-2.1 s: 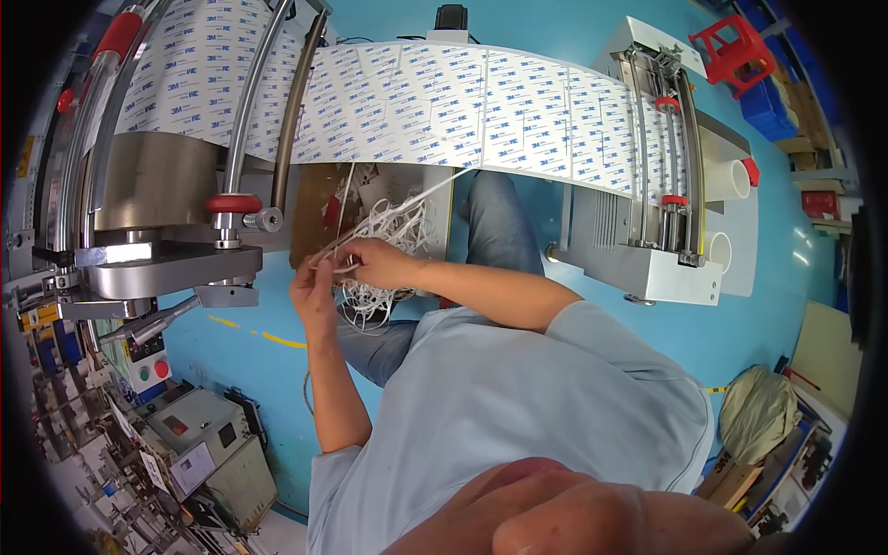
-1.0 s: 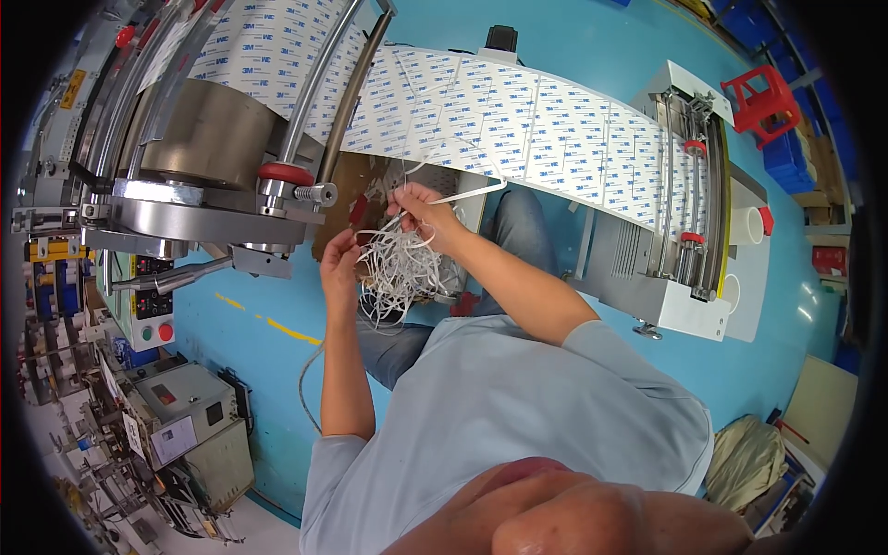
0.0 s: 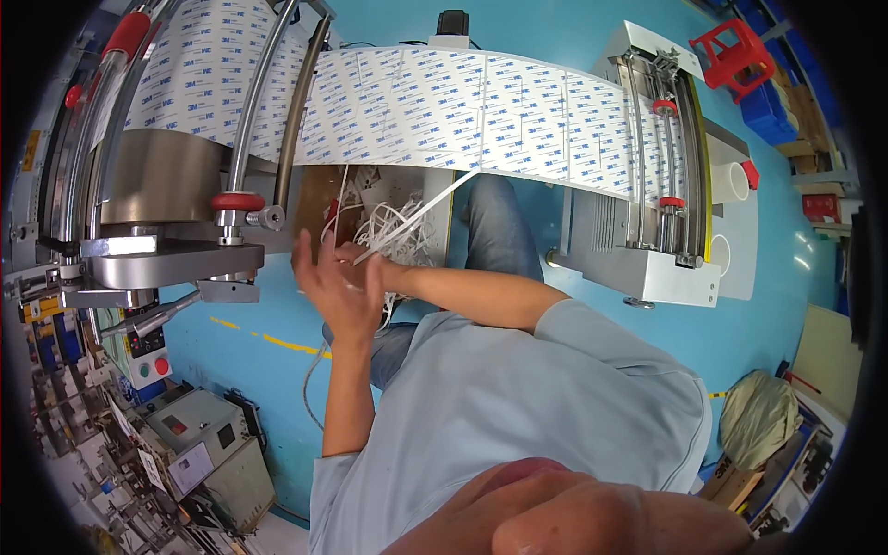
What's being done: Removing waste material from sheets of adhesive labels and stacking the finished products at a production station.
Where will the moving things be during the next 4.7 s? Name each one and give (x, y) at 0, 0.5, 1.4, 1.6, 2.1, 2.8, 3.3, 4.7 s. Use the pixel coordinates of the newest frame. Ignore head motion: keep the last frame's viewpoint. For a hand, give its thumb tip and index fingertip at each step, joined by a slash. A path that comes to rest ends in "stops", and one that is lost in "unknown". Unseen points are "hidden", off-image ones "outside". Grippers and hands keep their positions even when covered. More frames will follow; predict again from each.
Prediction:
tangled bunch of white waste strips: (390, 253) (387, 273) (379, 265) (373, 265) (368, 281) (379, 287) (365, 291) (381, 270)
left hand: (374, 259)/(321, 236) (361, 214)/(362, 215) (339, 227)/(345, 226) (324, 248)/(334, 247) (314, 269)/(334, 263) (381, 236)/(362, 207) (371, 244)/(368, 241) (392, 205)/(378, 189)
right hand: (330, 275)/(330, 272) (373, 232)/(365, 212) (400, 185)/(398, 182) (394, 186)/(392, 184) (371, 191)/(359, 210) (379, 184)/(372, 197) (371, 193)/(364, 199) (364, 229)/(358, 221)

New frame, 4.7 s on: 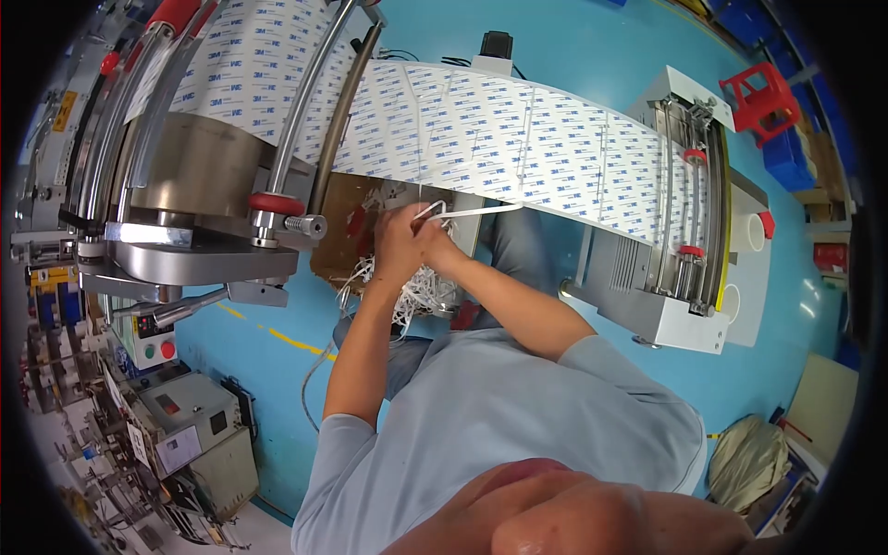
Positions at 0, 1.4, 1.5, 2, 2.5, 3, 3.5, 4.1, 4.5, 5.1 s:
tangled bunch of white waste strips: (415, 287) (396, 292) (395, 292) (407, 289) (408, 301) (418, 271) (410, 274) (404, 273) (432, 280) (434, 274)
left hand: (436, 225)/(423, 208) (346, 261)/(358, 259) (340, 256)/(346, 255) (403, 251)/(375, 226) (434, 240)/(425, 229) (404, 260)/(401, 256) (380, 270)/(387, 273) (341, 258)/(345, 247) (444, 239)/(403, 202) (387, 247)/(393, 244)
right hand: (402, 244)/(396, 235) (404, 227)/(398, 236) (407, 225)/(400, 233) (413, 228)/(405, 229) (407, 253)/(398, 244) (391, 284)/(377, 266) (415, 247)/(403, 202) (416, 215)/(407, 225) (384, 252)/(378, 240) (501, 332)/(493, 289)

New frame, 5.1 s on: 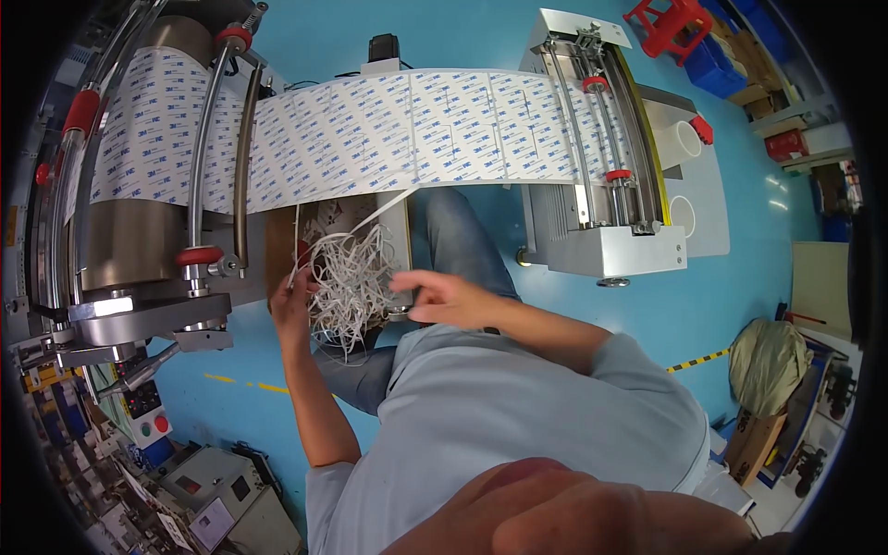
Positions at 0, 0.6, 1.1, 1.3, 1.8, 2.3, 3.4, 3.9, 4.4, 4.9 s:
tangled bunch of white waste strips: (351, 284) (366, 282) (373, 272) (375, 272) (373, 272) (379, 269) (370, 269) (358, 281) (346, 297) (333, 304)
cut sheet of 3M adhesive labels: hidden hidden hidden hidden (670, 139) (741, 136) (740, 143) (687, 147) hidden hidden
left hand: (299, 274)/(306, 269) (308, 273)/(315, 269) (306, 274)/(313, 271) (309, 281)/(316, 280) (285, 312)/(295, 309) (292, 304)/(301, 302) (276, 342)/(283, 340) (264, 353)/(267, 344) (266, 379)/(269, 376) (265, 382)/(266, 368)
right hand: (418, 318)/(399, 279) (693, 134)/(684, 133) (667, 133)/(659, 137) (667, 137)/(657, 144) (684, 149)/(683, 147) (760, 174)/(760, 165) (760, 169)/(758, 159) (712, 162)/(711, 157) (396, 302)/(377, 261) (303, 244)/(301, 252)

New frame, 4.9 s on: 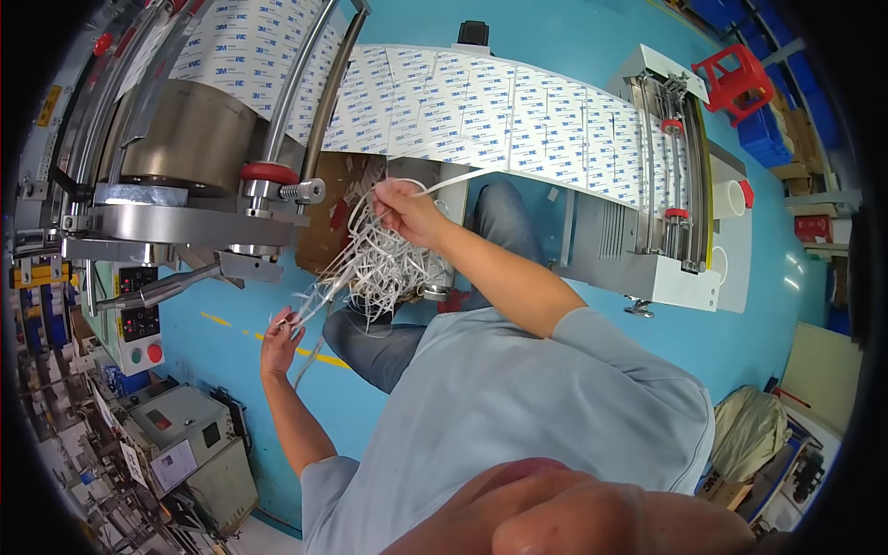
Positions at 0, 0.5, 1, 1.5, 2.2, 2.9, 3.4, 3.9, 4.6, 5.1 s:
tangled bunch of white waste strips: (384, 258) (387, 254) (397, 259) (393, 256) (374, 271) (381, 256) (376, 260) (380, 263) (366, 266) (367, 279)
left hand: (283, 324)/(286, 310) (246, 322)/(253, 298) (403, 216)/(383, 197) (361, 221)/(364, 217) (336, 257)/(348, 260) (328, 248)/(348, 240) (305, 252)/(301, 244) (361, 262)/(329, 224) (340, 249)/(344, 243) (346, 263)/(359, 262)
right hand: (380, 187)/(375, 195) (359, 201)/(360, 219) (351, 244)/(344, 233) (407, 239)/(398, 212) (351, 224)/(340, 209) (339, 255)/(341, 252) (364, 240)/(355, 226) (349, 262)/(342, 254) (389, 257)/(368, 226) (372, 228)/(362, 222)

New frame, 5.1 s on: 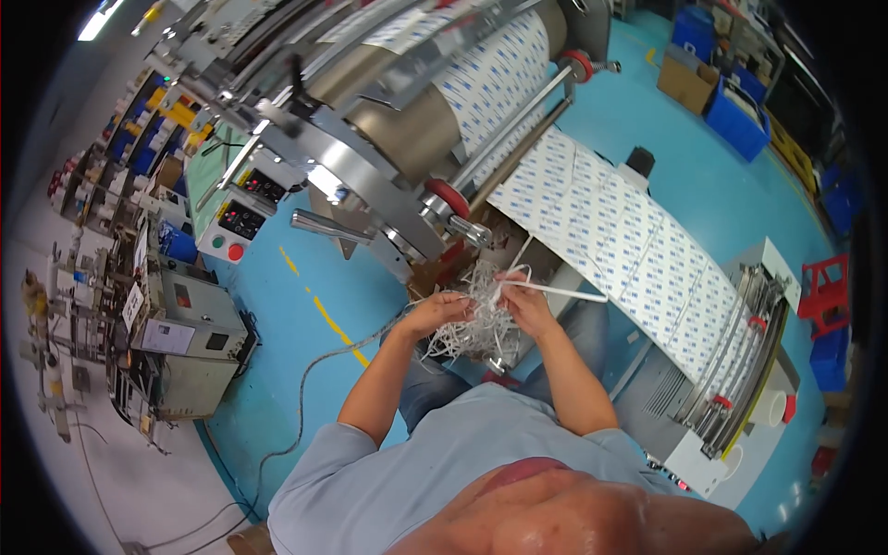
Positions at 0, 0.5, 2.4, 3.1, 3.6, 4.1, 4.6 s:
tangled bunch of white waste strips: (476, 323) (473, 319) (461, 316) (471, 313) (450, 328) (459, 314) (471, 314)
left hand: (466, 301)/(474, 306) (434, 300)/(437, 294) (514, 282)/(501, 255) (448, 287)/(454, 285) (294, 280)/(276, 270) (269, 264)/(247, 255) (279, 254)/(259, 246)
right hand: (505, 287)/(499, 278) (505, 283)/(503, 279) (491, 290)/(486, 282) (463, 285)/(464, 254) (455, 298)/(451, 295) (460, 282)/(456, 282) (470, 274)/(465, 276)

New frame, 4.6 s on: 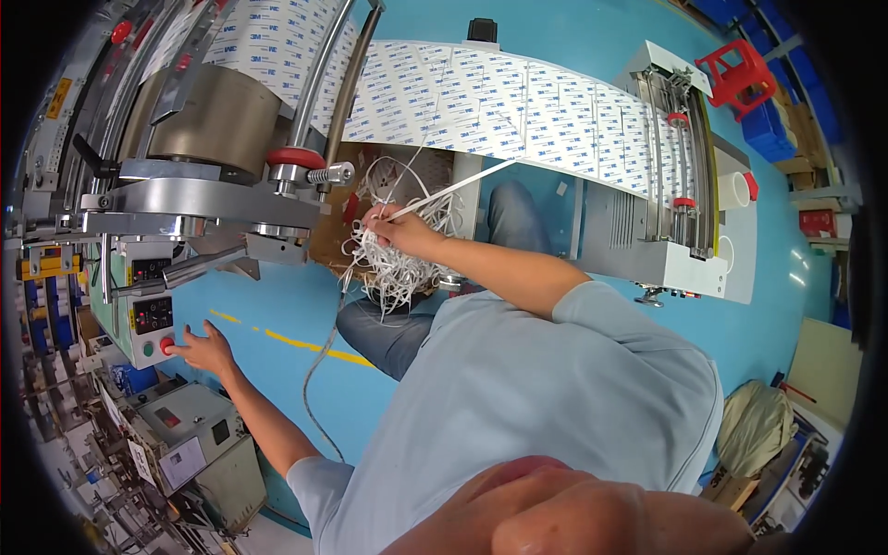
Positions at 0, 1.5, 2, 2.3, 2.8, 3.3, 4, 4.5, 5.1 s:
tangled bunch of white waste strips: (400, 255) (408, 250) (398, 251) (373, 282) (357, 285) (357, 285) hidden hidden hidden
left hand: (201, 322)/(181, 327) (375, 255)/(371, 250) (361, 292)/(354, 280) (277, 338)/(269, 327) (263, 485)/(266, 481) (147, 434)/(149, 427) (130, 403)/(133, 402) (66, 312)/(68, 313) (59, 272)/(61, 273)
right hand: (369, 222)/(367, 226) (414, 233)/(407, 227) (387, 306)/(375, 285) (356, 320)/(362, 298) (295, 390)/(304, 385) (295, 415)/(297, 412) (115, 345)/(118, 344) (87, 310)/(89, 310) (75, 274)/(78, 274)

